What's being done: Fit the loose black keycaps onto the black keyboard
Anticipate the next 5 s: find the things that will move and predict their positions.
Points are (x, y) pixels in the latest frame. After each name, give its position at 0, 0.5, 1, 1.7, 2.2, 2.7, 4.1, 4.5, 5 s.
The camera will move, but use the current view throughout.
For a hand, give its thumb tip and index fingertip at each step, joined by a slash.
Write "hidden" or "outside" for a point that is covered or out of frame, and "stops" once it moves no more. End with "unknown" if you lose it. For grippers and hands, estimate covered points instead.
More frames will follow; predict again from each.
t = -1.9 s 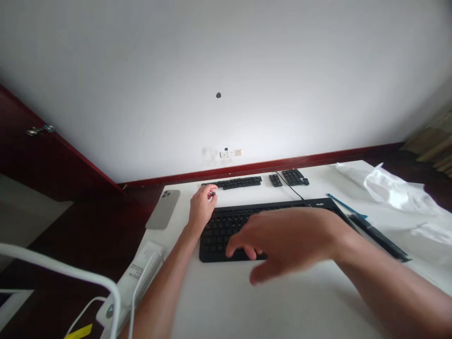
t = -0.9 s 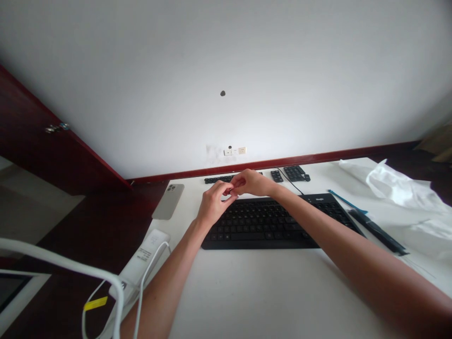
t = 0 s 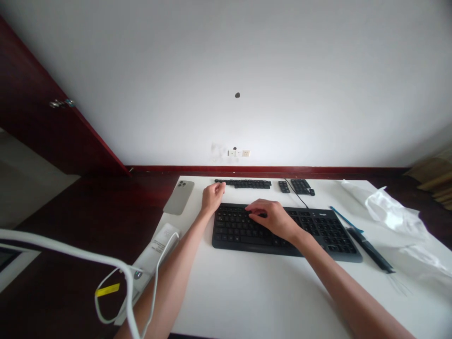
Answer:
right hand: (251, 215)/(245, 211) (250, 218)/(248, 217) (251, 217)/(246, 216) (251, 220)/(242, 221) (251, 227)/(247, 229) (247, 224)/(247, 230) (249, 219)/(242, 221) (248, 224)/(244, 229) (253, 224)/(243, 224)

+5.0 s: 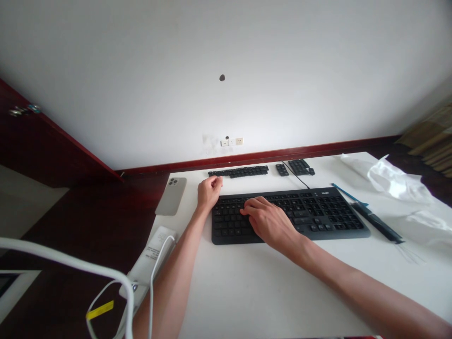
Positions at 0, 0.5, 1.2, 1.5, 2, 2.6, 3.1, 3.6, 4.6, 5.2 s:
left hand: (221, 177)/(221, 189) (222, 178)/(220, 189) (224, 179)/(221, 190) (225, 179)/(222, 190) (226, 180)/(223, 190) (227, 180)/(224, 191) (232, 185)/(233, 174) (229, 186)/(229, 182) (250, 189)/(247, 192) (253, 198)/(255, 201)
right hand: (253, 214)/(242, 216) (261, 213)/(243, 215) (258, 207)/(246, 212) (266, 194)/(256, 197) stops

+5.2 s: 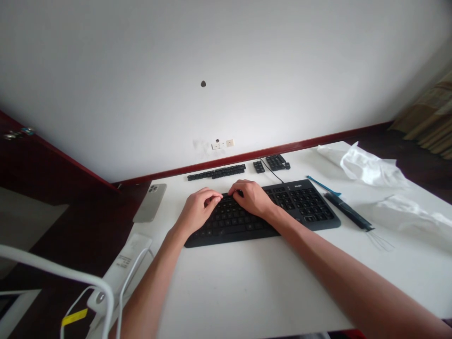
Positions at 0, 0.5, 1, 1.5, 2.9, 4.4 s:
small black keycap: hidden (219, 286) (214, 298) hidden (221, 204) (221, 210)
left hand: (219, 198)/(224, 200) (231, 250)/(227, 241) (216, 308)/(219, 308) (213, 264)/(220, 270) (220, 207)/(224, 203) (219, 210)/(224, 211)

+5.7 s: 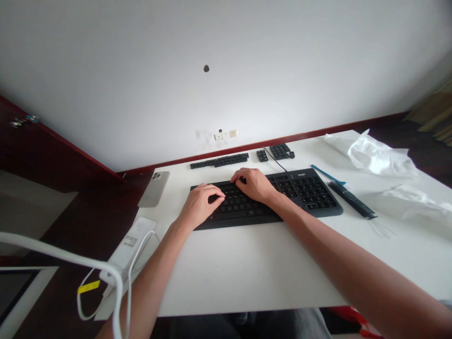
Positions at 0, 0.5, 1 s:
right hand: (239, 180)/(232, 183) (227, 193)/(226, 181) (227, 193)/(224, 181)

